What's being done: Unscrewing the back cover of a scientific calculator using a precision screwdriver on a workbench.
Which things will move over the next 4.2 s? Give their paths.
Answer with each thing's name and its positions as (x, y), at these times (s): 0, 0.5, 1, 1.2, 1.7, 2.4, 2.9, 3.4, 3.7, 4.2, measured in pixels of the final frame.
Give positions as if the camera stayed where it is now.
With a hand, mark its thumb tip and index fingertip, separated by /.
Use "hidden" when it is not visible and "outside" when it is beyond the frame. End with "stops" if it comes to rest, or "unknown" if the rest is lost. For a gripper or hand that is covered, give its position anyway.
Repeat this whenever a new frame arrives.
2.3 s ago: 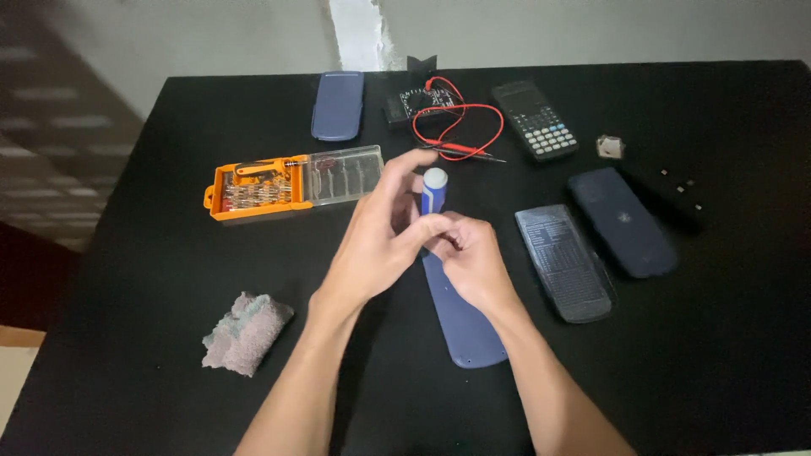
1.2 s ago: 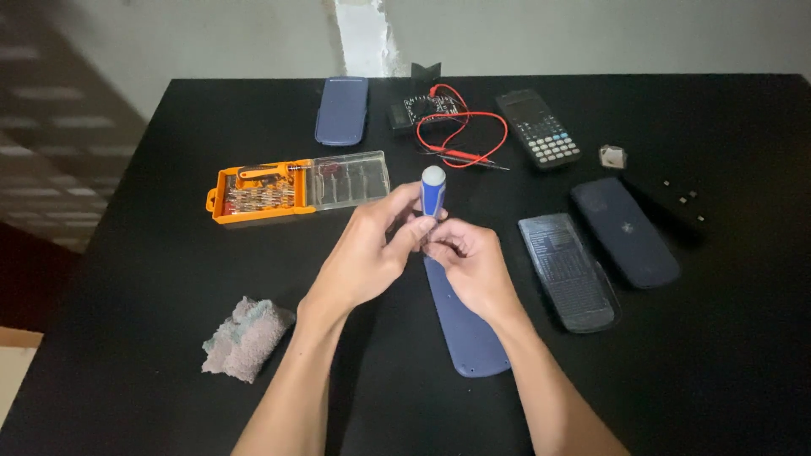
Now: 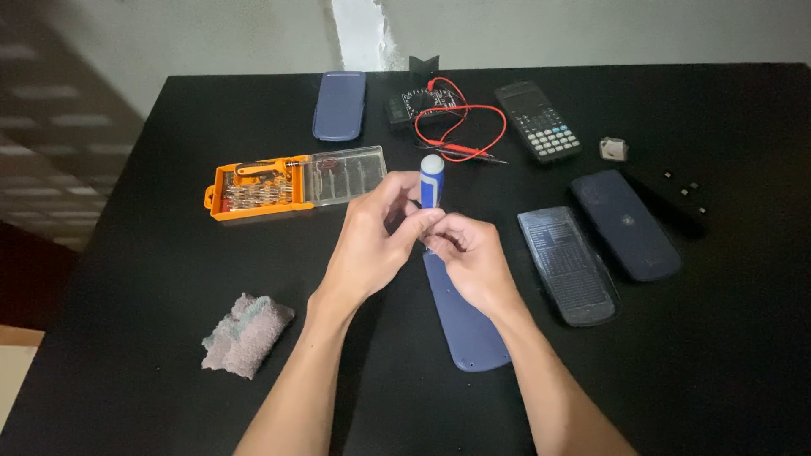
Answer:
left hand: (436, 211)/(430, 194) (430, 211)/(429, 191) (428, 213)/(439, 192) (431, 217)/(432, 193) (438, 208)/(452, 168) (453, 222)/(433, 180) (436, 209)/(441, 172) (451, 218)/(442, 173) (438, 216)/(449, 187) (440, 215)/(440, 187)

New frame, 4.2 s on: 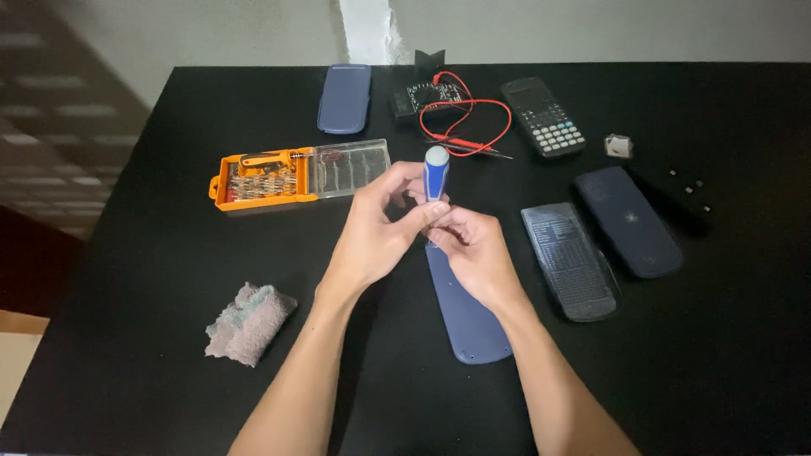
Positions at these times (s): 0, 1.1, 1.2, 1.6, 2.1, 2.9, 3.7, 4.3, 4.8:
blue and grey precision screwdriver: (435, 189) (400, 168) (406, 172) (377, 159) (410, 176) (432, 194) stops
left hand: (443, 207)/(443, 179) (418, 182)/(407, 155) (424, 186)/(414, 159) (399, 170)/(388, 153) (430, 192)/(418, 170) (454, 215)/(431, 184) (440, 217)/(443, 196) (438, 213)/(444, 199) (444, 221)/(440, 197)
right hand: (429, 228)/(417, 226) (444, 212)/(431, 205) (456, 203)/(441, 199) (571, 176)/(542, 187) (539, 177)/(512, 193) (435, 218)/(434, 206) (421, 229)/(425, 227) (427, 230)/(429, 231) (427, 226)/(426, 229)

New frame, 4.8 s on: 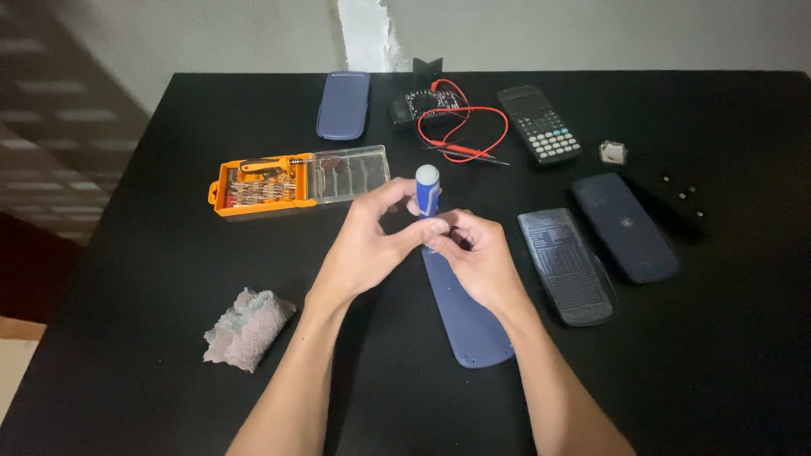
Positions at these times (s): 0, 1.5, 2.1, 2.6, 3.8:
blue and grey precision screwdriver: (428, 204) (423, 204) (423, 200) (428, 198) (414, 188)
left hand: (442, 227)/(438, 203) (447, 221)/(444, 202) (451, 232)/(438, 206) (442, 225)/(434, 205) (436, 208)/(415, 206)

